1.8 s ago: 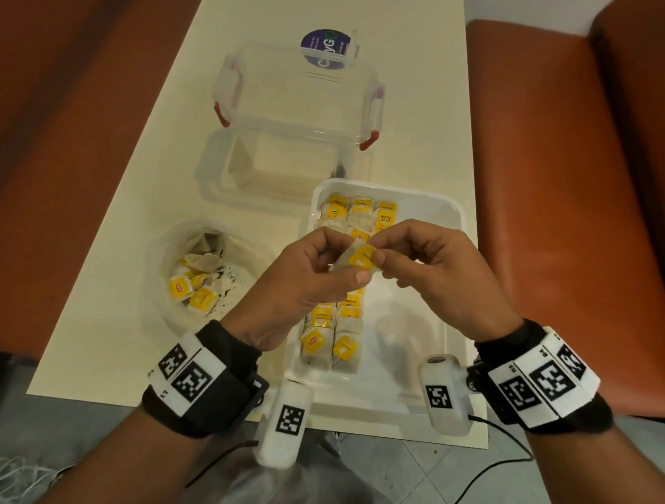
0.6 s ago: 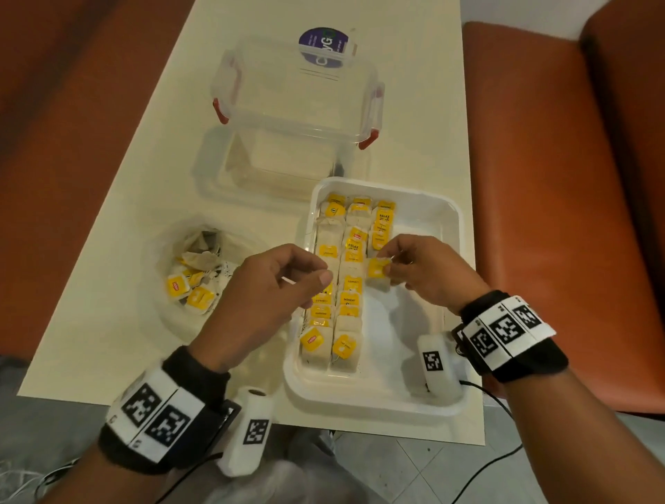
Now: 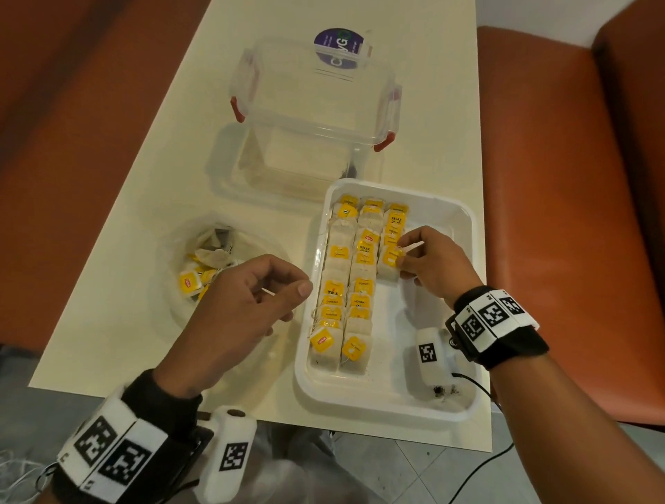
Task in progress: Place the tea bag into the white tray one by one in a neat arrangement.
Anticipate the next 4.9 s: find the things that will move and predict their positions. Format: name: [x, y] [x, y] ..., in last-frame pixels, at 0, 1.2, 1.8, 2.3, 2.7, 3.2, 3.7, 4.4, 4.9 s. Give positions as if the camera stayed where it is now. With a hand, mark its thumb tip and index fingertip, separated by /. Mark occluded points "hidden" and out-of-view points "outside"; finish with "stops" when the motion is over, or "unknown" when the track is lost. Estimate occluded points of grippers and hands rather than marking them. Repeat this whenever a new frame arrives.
tea bag with yellow tag: hidden hidden hidden hidden hidden [262, 262] [279, 263] [303, 254] [325, 256]
tea bag with yellow tag: [206, 283] [209, 291] [212, 287] [195, 283] [214, 284] [230, 291] [231, 304] [232, 272] [272, 267]
left hand: [307, 285]/[307, 284] [218, 297]/[212, 242] [229, 295]/[223, 253] [207, 256]/[227, 244] [229, 256]/[251, 242] [245, 265]/[270, 237] [269, 260]/[290, 259] [286, 259]/[285, 243] [320, 254]/[317, 257]
right hand: [397, 259]/[398, 249] [277, 281]/[273, 275] [283, 290]/[270, 272] [284, 291]/[274, 275] [270, 270]/[273, 261] [267, 264]/[275, 266] [292, 261]/[286, 253] [312, 254]/[305, 243] [324, 264]/[338, 256]

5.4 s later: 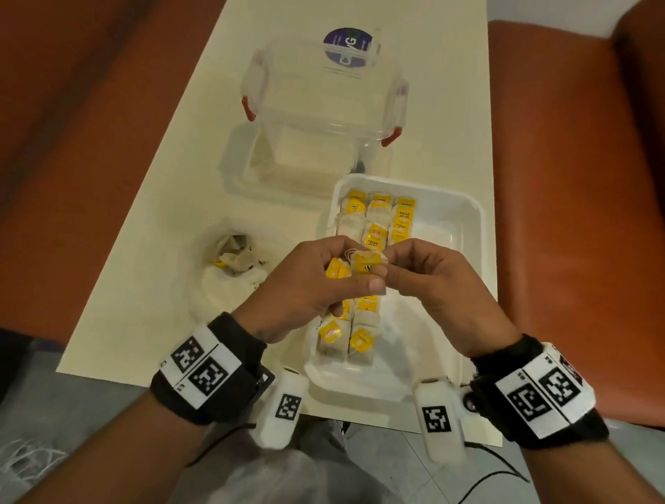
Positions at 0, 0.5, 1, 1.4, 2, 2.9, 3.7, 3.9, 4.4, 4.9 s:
tea bag with yellow tag: [366, 264] [402, 249] [397, 268] [396, 266] hidden hidden hidden hidden hidden hidden
tea bag with yellow tag: hidden hidden hidden hidden [330, 264] [370, 240] [385, 258] [386, 254] [403, 252] [396, 282]
tea bag with yellow tag: [338, 270] [321, 271] [295, 276] [293, 286] [319, 269] [329, 266] [337, 273] [340, 273] [339, 275] [303, 284]
left hand: [383, 281]/[374, 268] [360, 263]/[357, 270] [329, 260]/[332, 270] [322, 252]/[328, 262] [321, 224]/[333, 216] [339, 233]/[355, 219] [384, 271]/[377, 257] [384, 270]/[381, 270] [382, 270]/[379, 265] [335, 283]/[337, 273]
right hand: [375, 270]/[378, 269] [407, 247]/[418, 246] [400, 265]/[406, 267] [400, 262]/[409, 259] [344, 275]/[352, 274] [371, 244]/[370, 257] [386, 254]/[391, 251] [388, 249]/[394, 245] [402, 250]/[405, 245] [396, 283]/[398, 278]

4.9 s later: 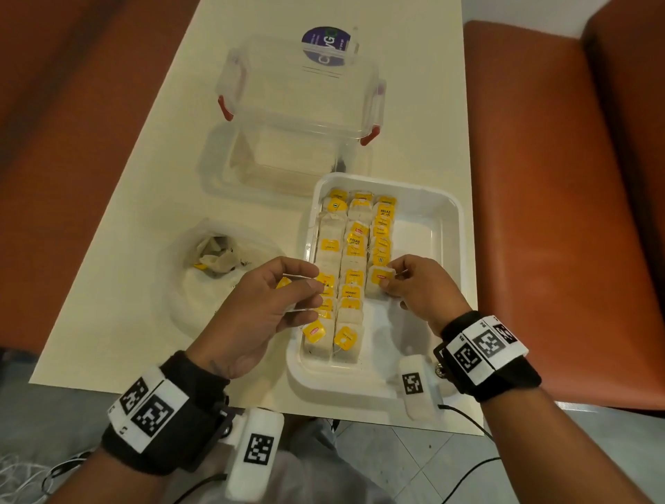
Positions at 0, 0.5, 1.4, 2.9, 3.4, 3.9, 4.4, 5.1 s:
tea bag with yellow tag: [285, 284] [281, 280] [304, 283] [351, 280] [379, 275] [377, 286] [376, 285] [378, 278]
left hand: [317, 282]/[319, 272] [314, 278]/[316, 271] [311, 292]/[317, 229] [350, 285]/[349, 285] [319, 280]/[321, 280] [303, 279]/[304, 283] [301, 278]/[302, 284] [210, 268]/[215, 255]
right hand: [379, 280]/[381, 276] [378, 279]/[388, 266] [328, 275]/[333, 286] [356, 278]/[358, 270] [388, 271]/[393, 268] [384, 285]/[381, 278] [385, 296]/[388, 271] [361, 269]/[379, 268]

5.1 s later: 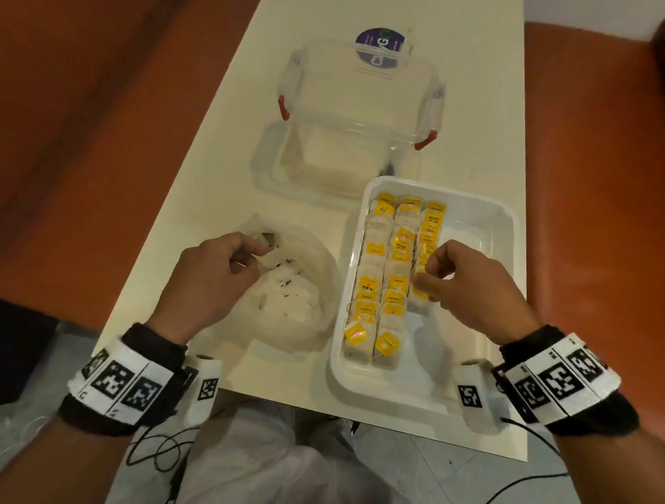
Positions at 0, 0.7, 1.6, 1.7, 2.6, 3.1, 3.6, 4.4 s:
white tea bag: hidden hidden hidden hidden [268, 232] [297, 229] [374, 238] [395, 261]
tea bag with yellow tag: hidden hidden hidden hidden [249, 257] [278, 260] [320, 275] hidden
bunch of tea bags: [267, 253] [265, 237] [258, 238] [256, 239] [239, 260] [268, 269] [305, 282] [351, 270]
left hand: [262, 264]/[267, 251] [260, 244]/[260, 231] [255, 235]/[263, 231] [250, 237]/[267, 240] [260, 252]/[278, 228] [286, 249]/[306, 230] [329, 264]/[356, 245] [388, 252]/[377, 272]
right hand: [410, 276]/[429, 276] [310, 270]/[318, 255] [314, 279]/[324, 262] [312, 282]/[323, 264] [311, 283]/[320, 264] [318, 247]/[320, 234] [392, 239]/[384, 231] [402, 262]/[415, 234]

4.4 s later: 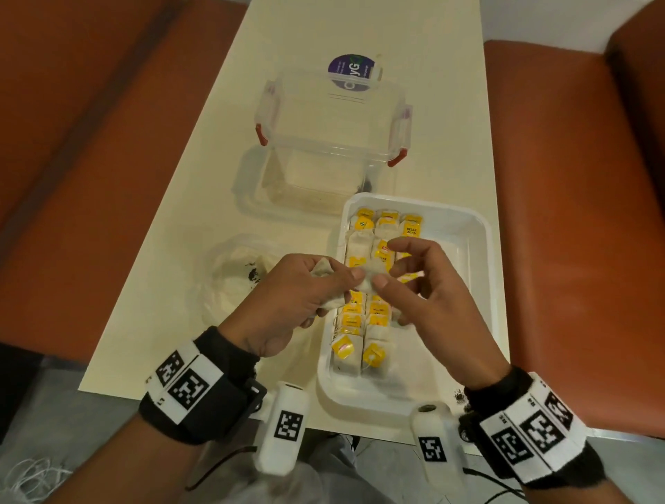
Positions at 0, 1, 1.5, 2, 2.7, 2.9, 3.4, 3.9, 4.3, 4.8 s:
white tea bag: [370, 274] [393, 303] [419, 289] [402, 322] [403, 318] [403, 317] [405, 320] [408, 326] stops
tea bag with yellow tag: hidden hidden hidden hidden [305, 305] [309, 292] [348, 291] [376, 289] [390, 291] [400, 287]
bunch of tea bags: [327, 286] [349, 303] [306, 295] [291, 293] [297, 313] [291, 316] [316, 324] [335, 327] [355, 315] [348, 312]
left hand: [364, 266]/[354, 286] [389, 322]/[376, 316] [346, 290]/[339, 294] [328, 291]/[322, 296] [319, 278]/[319, 282] [315, 275]/[324, 279] [351, 289]/[364, 269] [376, 299]/[382, 290] [375, 291]/[378, 300] [377, 294]/[384, 276]
right hand: [377, 275]/[389, 247] [399, 293]/[400, 292] [428, 279]/[431, 279] [407, 317]/[408, 315] [412, 308]/[415, 302] [411, 304]/[417, 300] [378, 282]/[379, 292] [391, 285]/[394, 280] [410, 298]/[390, 282] [408, 276]/[403, 278]

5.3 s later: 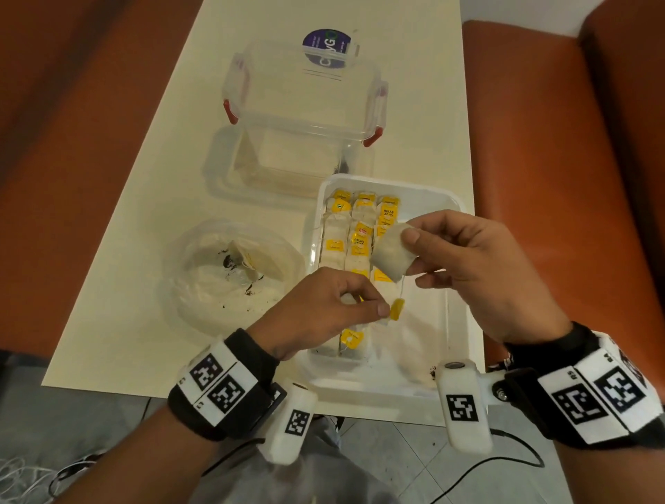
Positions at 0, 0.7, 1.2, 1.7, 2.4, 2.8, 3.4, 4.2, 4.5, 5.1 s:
tea bag with yellow tag: [394, 253] [413, 233] [375, 286] [367, 294] [371, 318] [394, 323] [382, 315] stops
bunch of tea bags: hidden hidden [336, 291] [324, 308] hidden hidden [303, 307] [307, 293] [318, 299] [367, 288]
left hand: [389, 306]/[388, 307] [392, 293]/[398, 304] [357, 263]/[371, 269] [353, 287]/[357, 280] [369, 307]/[353, 320] [351, 303]/[358, 297] [327, 277]/[335, 278] [321, 278]/[332, 259] [334, 273]/[345, 255] [372, 292]/[378, 298]
right hand: [405, 235]/[399, 239] [427, 216]/[424, 222] [384, 266]/[375, 263] [377, 273]/[368, 274] [373, 308]/[372, 298] [387, 318]/[382, 313] [382, 305]/[379, 302] [380, 285]/[394, 285] [337, 295]/[337, 282] [384, 277]/[378, 271]

